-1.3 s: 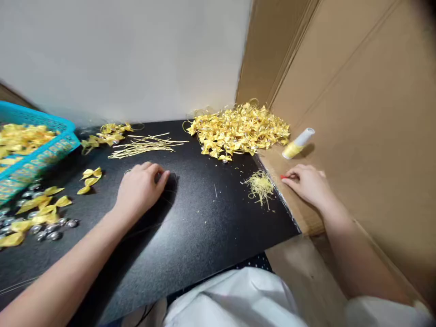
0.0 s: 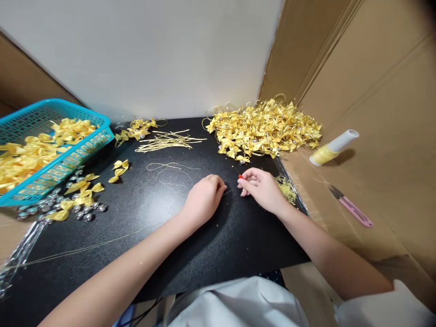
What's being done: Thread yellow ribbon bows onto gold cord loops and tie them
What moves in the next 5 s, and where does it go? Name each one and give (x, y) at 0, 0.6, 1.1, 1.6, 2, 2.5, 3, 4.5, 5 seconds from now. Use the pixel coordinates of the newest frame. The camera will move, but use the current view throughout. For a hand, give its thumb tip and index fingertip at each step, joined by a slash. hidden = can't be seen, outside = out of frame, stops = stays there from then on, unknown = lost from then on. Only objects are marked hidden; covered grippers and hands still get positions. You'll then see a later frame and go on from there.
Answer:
red needle threader: (240, 176) (242, 174) (242, 174) (242, 172) (246, 170) (254, 165) (262, 166) (254, 185) (253, 188)
sewing needle: (228, 192) (228, 192) (228, 192) (228, 192) (228, 192) (235, 194) (242, 196) (237, 197) (239, 198)
left hand: (223, 187)/(222, 192) (222, 190)/(224, 195) (224, 191)/(223, 193) (226, 180)/(225, 188) (245, 221)/(243, 212) (243, 213)/(240, 217) (240, 195)/(237, 202) (238, 192)/(237, 195) (239, 194)/(238, 197)
right hand: (235, 181)/(242, 182) (237, 178)/(243, 179) (236, 178)/(243, 179) (240, 175)/(243, 177) (244, 171)/(246, 174) (253, 166)/(254, 169) (262, 164)/(261, 172) (241, 181)/(244, 196) (239, 185)/(244, 197)

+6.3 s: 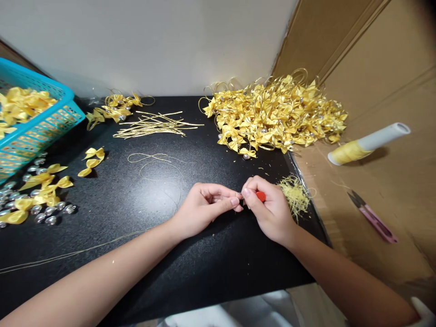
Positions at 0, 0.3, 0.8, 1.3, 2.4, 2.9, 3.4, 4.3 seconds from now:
red needle threader: (260, 196) (260, 196) (258, 198) (254, 194) (240, 195) hidden hidden hidden
sewing needle: (241, 202) (242, 201) (241, 201) (239, 198) (232, 206) (238, 208) (238, 210) (238, 214)
left hand: (242, 202)/(242, 203) (243, 202)/(241, 204) (243, 202)/(241, 208) (241, 202)/(239, 197) (240, 192)/(234, 201) (244, 203)/(238, 198) (245, 205)/(238, 190) (151, 171)/(140, 170)
right hand: (244, 191)/(249, 205) (243, 190)/(249, 204) (241, 193)/(248, 207) (242, 189)/(243, 205) (241, 188)/(239, 205) (240, 188)/(245, 207) stops

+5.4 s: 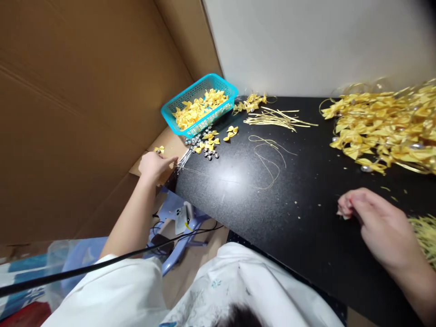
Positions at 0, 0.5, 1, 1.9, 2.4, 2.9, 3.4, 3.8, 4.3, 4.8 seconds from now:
sewing needle: hidden hidden hidden hidden hidden (365, 214) (359, 208) (351, 206) (347, 208) (345, 208)
long thin yellow thread: (215, 179) (217, 178) (221, 176) (233, 172) (298, 192) (302, 190) (229, 174) (232, 171) stops
right hand: (350, 192)/(347, 211) (348, 193)/(344, 210) (374, 186)/(364, 204) (372, 183)/(369, 204) (389, 182)/(378, 202) (382, 190)/(357, 203) (377, 193)/(352, 201) (367, 186)/(351, 204) (361, 186)/(349, 207) (356, 186)/(345, 208)

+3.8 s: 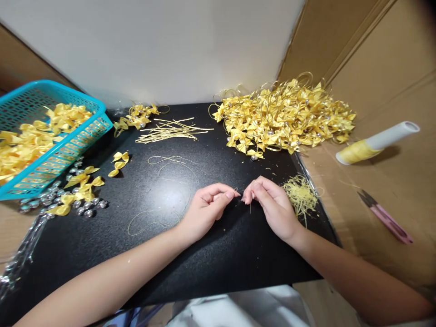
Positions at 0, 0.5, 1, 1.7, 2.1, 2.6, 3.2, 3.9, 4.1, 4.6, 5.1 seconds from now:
sewing needle: (250, 206) (248, 210) (247, 211) (246, 212) (245, 212) (243, 213) (251, 204) (242, 198) (240, 196) (231, 192) (233, 191)
left hand: (233, 193)/(236, 200) (238, 199)/(240, 203) (236, 199)/(239, 204) (236, 198)/(240, 205) (237, 198)/(241, 205) (237, 204)/(238, 200) (233, 208)/(235, 212) (243, 205)/(244, 202) (237, 200)/(239, 203) (228, 194)/(229, 195) (230, 195)/(230, 202)
right hand: (253, 184)/(251, 203) (249, 186)/(250, 206) (247, 187)/(249, 208) (246, 188)/(248, 209) (245, 188)/(248, 209) (242, 191)/(246, 209) (249, 183)/(253, 203) (246, 193)/(248, 206) (246, 194)/(248, 206) (236, 202)/(240, 214) (239, 202)/(248, 219)

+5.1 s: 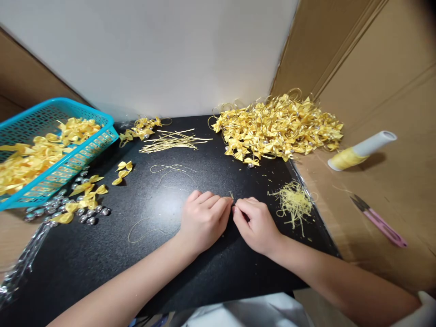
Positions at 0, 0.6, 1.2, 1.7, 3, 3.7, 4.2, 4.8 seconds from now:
red needle threader: hidden hidden (245, 229) (303, 283) (357, 212) (339, 210) stops
sewing needle: (231, 197) (205, 178) (171, 160) (161, 153) (138, 145) hidden hidden hidden
long thin yellow thread: (138, 223) (224, 191) (201, 188) (221, 205) (191, 201) (170, 202) (98, 115) (149, 167)
left hand: (228, 201)/(228, 207) (206, 181)/(207, 186) (170, 158)/(175, 160) (159, 153)/(164, 155) (128, 138)/(119, 141) (129, 136)/(140, 142) outside (23, 103)/(35, 107)
right hand: (236, 208)/(246, 224) (245, 211)/(254, 229) (237, 222)/(249, 235) (287, 262)/(303, 286) (342, 206)/(354, 219) (124, 167)/(140, 158) (199, 154)/(216, 174) (232, 226)/(249, 238)

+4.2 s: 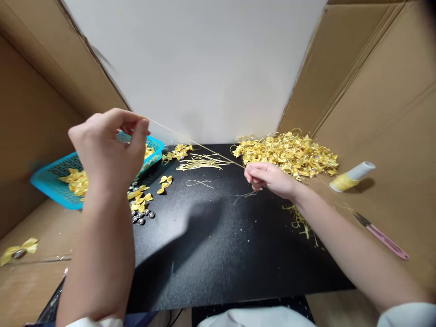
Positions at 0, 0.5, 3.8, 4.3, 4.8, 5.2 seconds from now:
long thin yellow thread: (198, 144) (210, 176) (191, 205) (219, 225) (224, 230) (214, 226)
left hand: (146, 122)/(149, 125) (155, 136)/(154, 138) unknown
right hand: (244, 169)/(252, 183) (262, 225)/(274, 239) (240, 217)/(246, 227) (289, 216)/(294, 229) (282, 226)/(288, 238) (280, 222)/(282, 223)

